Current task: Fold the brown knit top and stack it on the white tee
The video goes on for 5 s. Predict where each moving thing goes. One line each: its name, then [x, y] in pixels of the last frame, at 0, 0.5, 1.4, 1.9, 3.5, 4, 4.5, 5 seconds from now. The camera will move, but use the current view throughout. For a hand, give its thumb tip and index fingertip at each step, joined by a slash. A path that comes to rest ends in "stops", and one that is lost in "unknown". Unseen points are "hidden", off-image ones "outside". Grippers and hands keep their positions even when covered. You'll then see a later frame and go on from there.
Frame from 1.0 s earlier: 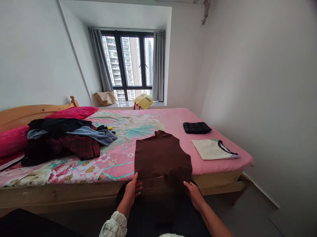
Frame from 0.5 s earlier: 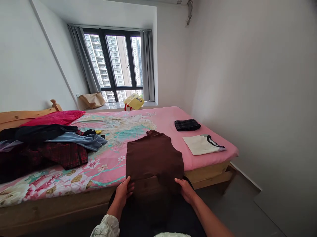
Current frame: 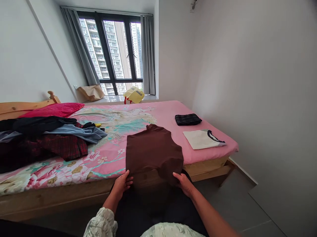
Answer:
brown knit top: [154, 163] [154, 163] [153, 159] [152, 159] [151, 141] [151, 144] stops
left hand: [129, 170]/[129, 173] [128, 176]/[125, 172] [122, 179]/[132, 168] [122, 179]/[131, 168] [131, 149]/[127, 154] [131, 154]/[126, 160] [131, 154]/[127, 161] [127, 155]/[127, 156]
right hand: [173, 173]/[170, 173] [175, 172]/[171, 172] [172, 173]/[170, 173] [174, 167]/[170, 165] [175, 142]/[176, 144] [175, 147]/[178, 148] [174, 148]/[178, 150] [177, 145]/[179, 148]

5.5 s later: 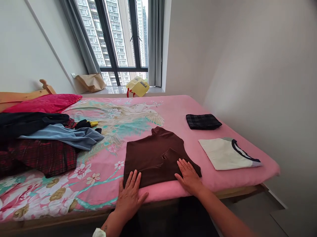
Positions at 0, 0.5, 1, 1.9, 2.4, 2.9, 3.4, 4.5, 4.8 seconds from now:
left hand: [146, 189]/[142, 172] [156, 180]/[152, 167] [164, 157]/[159, 150] [126, 180]/[124, 168] [126, 176]/[127, 169] [127, 176]/[128, 171] [125, 169]/[126, 167] [156, 175]/[154, 162] [154, 176]/[150, 163]

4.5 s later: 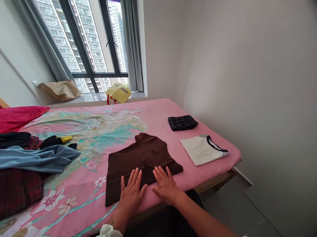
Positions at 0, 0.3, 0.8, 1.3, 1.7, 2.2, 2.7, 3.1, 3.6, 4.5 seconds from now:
left hand: [142, 186]/[139, 172] [140, 188]/[135, 174] [143, 182]/[138, 170] [153, 174]/[153, 162] [152, 176]/[152, 163] [153, 176]/[149, 162] [152, 176]/[148, 164] [151, 177]/[147, 163] [152, 177]/[146, 164] [145, 168]/[145, 160]
right hand: [156, 185]/[157, 169] [170, 179]/[173, 165] [164, 175]/[165, 162] [163, 171]/[162, 161] [163, 173]/[163, 162] [151, 165]/[150, 157] [149, 164]/[149, 155] [150, 163]/[149, 156] [150, 163]/[148, 157] [149, 165]/[146, 157]

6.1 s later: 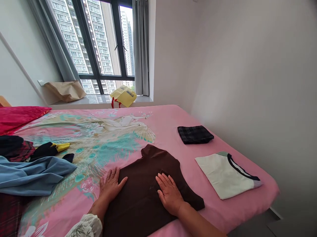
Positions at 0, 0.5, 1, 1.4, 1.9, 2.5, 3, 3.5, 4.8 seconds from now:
brown knit top: [147, 191] [147, 190] [148, 191] [151, 198] [150, 206] [150, 206] [152, 202] [152, 202] [154, 197]
left hand: [125, 177]/[119, 168] [116, 173]/[115, 168] [116, 175]/[116, 171] [114, 175]/[115, 174] [112, 213]/[120, 208] [116, 219]/[118, 209] [150, 206]/[151, 194] [165, 211]/[156, 190] [160, 188]/[159, 180]
right hand: [159, 191]/[156, 178] [159, 161]/[156, 156] [154, 151]/[153, 150] [163, 153]/[159, 151] [181, 193]/[174, 189] [187, 195]/[177, 192] [172, 204]/[170, 184] [171, 201]/[170, 186] unknown

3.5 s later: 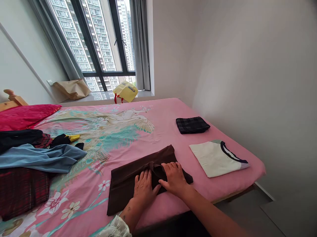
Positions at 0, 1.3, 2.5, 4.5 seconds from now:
left hand: [157, 184]/[151, 170] [153, 168]/[154, 163] [126, 165]/[122, 167] unknown

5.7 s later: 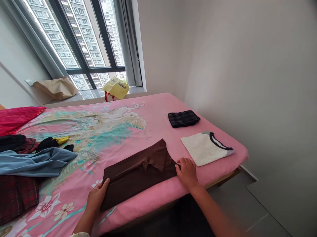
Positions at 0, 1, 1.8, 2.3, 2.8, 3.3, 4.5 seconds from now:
brown knit top: [139, 173] hidden [148, 166] [158, 160] [159, 160] [158, 165] [158, 165]
right hand: [177, 165]/[177, 165] [136, 174]/[135, 164] [137, 173]/[137, 162] unknown

